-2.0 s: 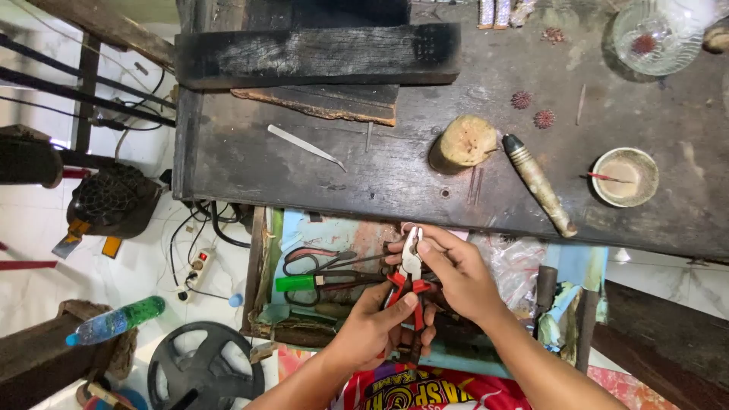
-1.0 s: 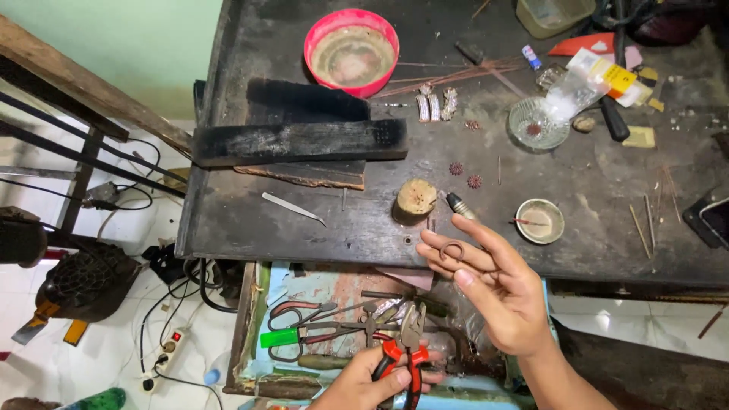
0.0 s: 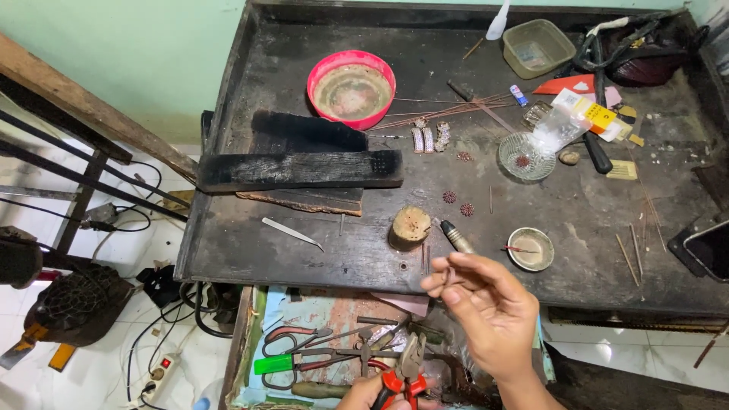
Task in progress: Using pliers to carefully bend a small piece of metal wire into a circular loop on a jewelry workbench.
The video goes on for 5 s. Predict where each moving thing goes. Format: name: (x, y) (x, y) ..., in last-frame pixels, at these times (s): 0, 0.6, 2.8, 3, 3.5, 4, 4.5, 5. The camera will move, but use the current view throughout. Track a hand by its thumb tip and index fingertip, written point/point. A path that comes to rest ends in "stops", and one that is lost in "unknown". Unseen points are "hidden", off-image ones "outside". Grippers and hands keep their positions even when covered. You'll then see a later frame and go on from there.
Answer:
red and black handled pliers: (405, 381) (407, 384) hidden (413, 371) (412, 366) (407, 366) (391, 363) (383, 354)
small copper wire loop: (451, 277) (441, 259) (425, 281) (421, 291) (411, 308) (406, 308) (389, 307) (380, 303)
right hand: (448, 289)/(450, 265) (463, 266)/(448, 239) (453, 290)/(431, 263) (448, 298)/(425, 274) (438, 310)/(413, 293) (431, 313)/(408, 294) (406, 313)/(387, 300) (392, 307)/(376, 303)

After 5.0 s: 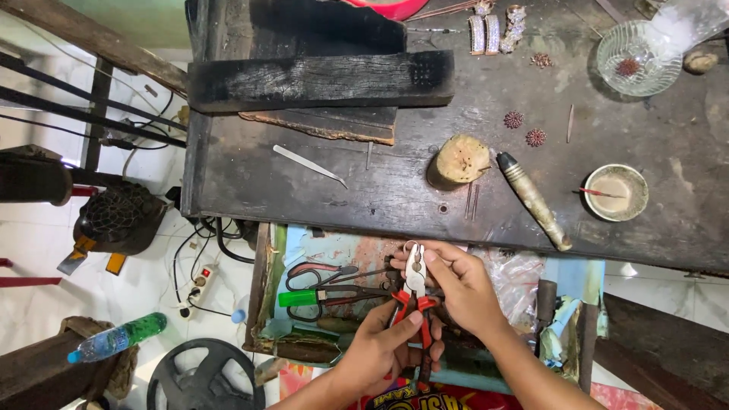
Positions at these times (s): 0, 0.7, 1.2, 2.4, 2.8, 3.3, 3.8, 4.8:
red and black handled pliers: (413, 303) (413, 299) (414, 298) (436, 344) (456, 339) (444, 329) (439, 292) (436, 277)
small copper wire loop: (412, 248) (415, 245) (415, 245) (449, 266) (519, 231) (500, 201) (482, 211) (495, 187)
left hand: (418, 311)/(434, 315) (419, 307)/(432, 320) (419, 307)/(431, 318) (432, 363)/(461, 333) (456, 364)/(492, 330) (442, 360)/(481, 325) (433, 317)/(471, 294) (431, 303)/(467, 275)
right hand: (427, 254)/(407, 246) (427, 251)/(404, 247) (427, 251)/(404, 244) (474, 269)/(436, 248) (521, 250)/(520, 220) (512, 212)/(517, 180) (502, 201)/(489, 200) (487, 200)/(494, 173)

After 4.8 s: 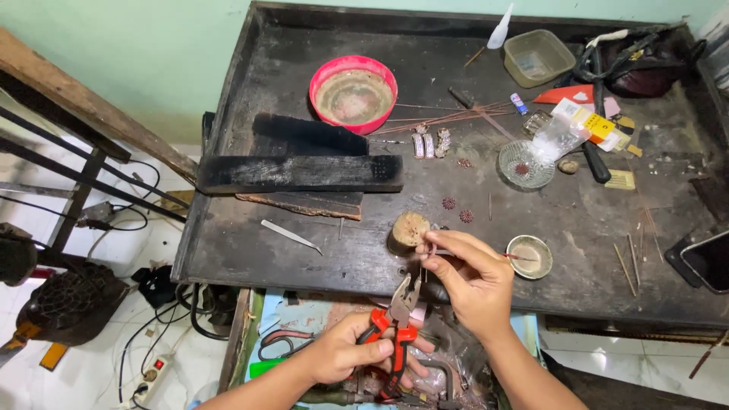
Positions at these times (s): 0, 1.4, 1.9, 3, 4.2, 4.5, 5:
red and black handled pliers: (394, 327) (420, 303) (419, 299) (419, 300) (418, 299) (421, 298) (423, 302)
left hand: (390, 347)/(420, 326) (425, 316)/(445, 304) (426, 315)/(447, 322) (427, 314)/(448, 318) (422, 305)/(438, 321) (423, 303)/(440, 322) (423, 304)/(445, 321)
right hand: (426, 259)/(429, 239) (439, 244)/(437, 240) (436, 244)/(434, 244) (437, 243)/(436, 244) (434, 257)/(440, 250) (435, 257)/(448, 254) (436, 255)/(446, 251)

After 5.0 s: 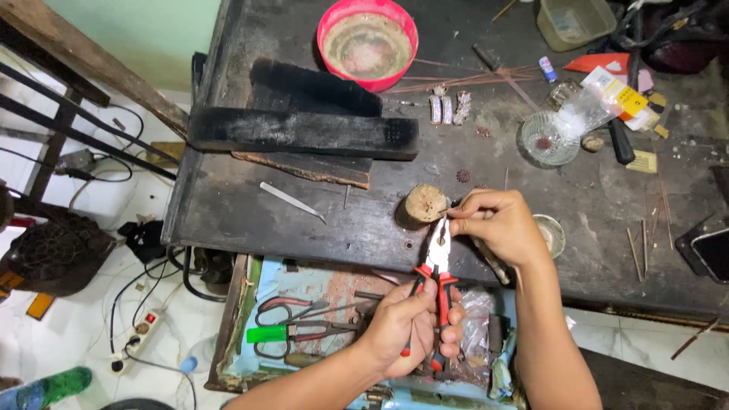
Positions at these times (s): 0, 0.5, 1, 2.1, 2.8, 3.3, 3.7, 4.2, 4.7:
left hand: (435, 280)/(457, 298) (442, 288)/(463, 294) (438, 288)/(460, 295) (433, 283)/(455, 298) (445, 295)/(459, 307) (446, 302)/(466, 302) (448, 299)/(470, 298) (443, 290)/(464, 298) (440, 285)/(459, 297)

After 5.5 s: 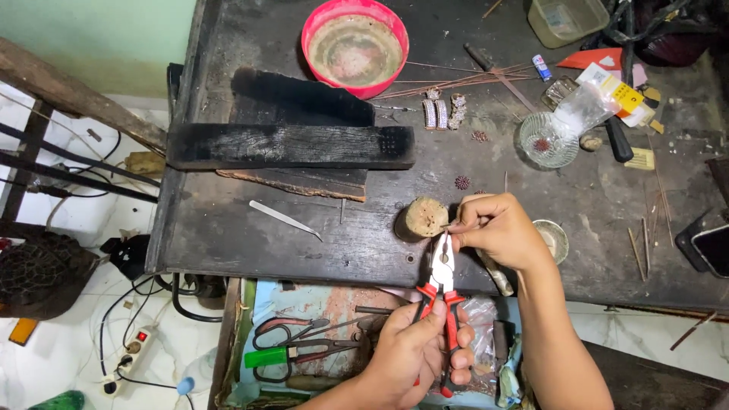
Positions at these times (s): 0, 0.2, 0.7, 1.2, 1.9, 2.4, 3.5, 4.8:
red and black handled pliers: (440, 296) (440, 297) (438, 300) (448, 311) (447, 309) (447, 309) (442, 295) (442, 297)
small copper wire loop: (448, 228) (448, 229) (446, 233) (459, 243) (453, 240) (454, 242) (446, 231) (444, 229)
left hand: (443, 301)/(465, 321) (443, 301)/(464, 321) (444, 309)/(462, 324) (455, 327)/(478, 335) (456, 326)/(476, 338) (457, 325)/(476, 332) (448, 305)/(467, 317) (448, 305)/(466, 321)
right hand: (447, 239)/(481, 237) (447, 242)/(482, 237) (448, 250)/(466, 240) (462, 240)/(458, 236) (458, 240)/(454, 231) (459, 241)/(456, 237) (452, 234)/(454, 230) (443, 242)/(474, 239)

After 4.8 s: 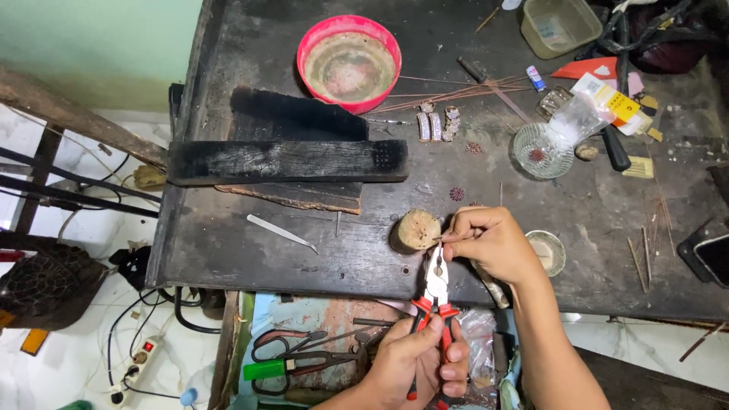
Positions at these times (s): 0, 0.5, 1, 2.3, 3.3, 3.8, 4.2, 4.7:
red and black handled pliers: (435, 307) (433, 313) (448, 335) (439, 334) (447, 333) stops
small copper wire loop: (439, 239) (442, 245) (458, 260) (454, 270) (462, 253) (463, 252) (464, 251) (458, 240)
left hand: (441, 316)/(459, 332) (444, 329)/(456, 342) (456, 355)/(491, 342) (448, 347)/(459, 363) (455, 358)/(490, 339) (453, 359)/(487, 342) stops
right hand: (438, 252)/(468, 249) (446, 255)/(446, 242) (459, 254)/(456, 252) (455, 257)/(453, 265) (464, 250)/(458, 247) (463, 250)/(470, 258) (463, 249)/(465, 255) (459, 256)/(455, 234)

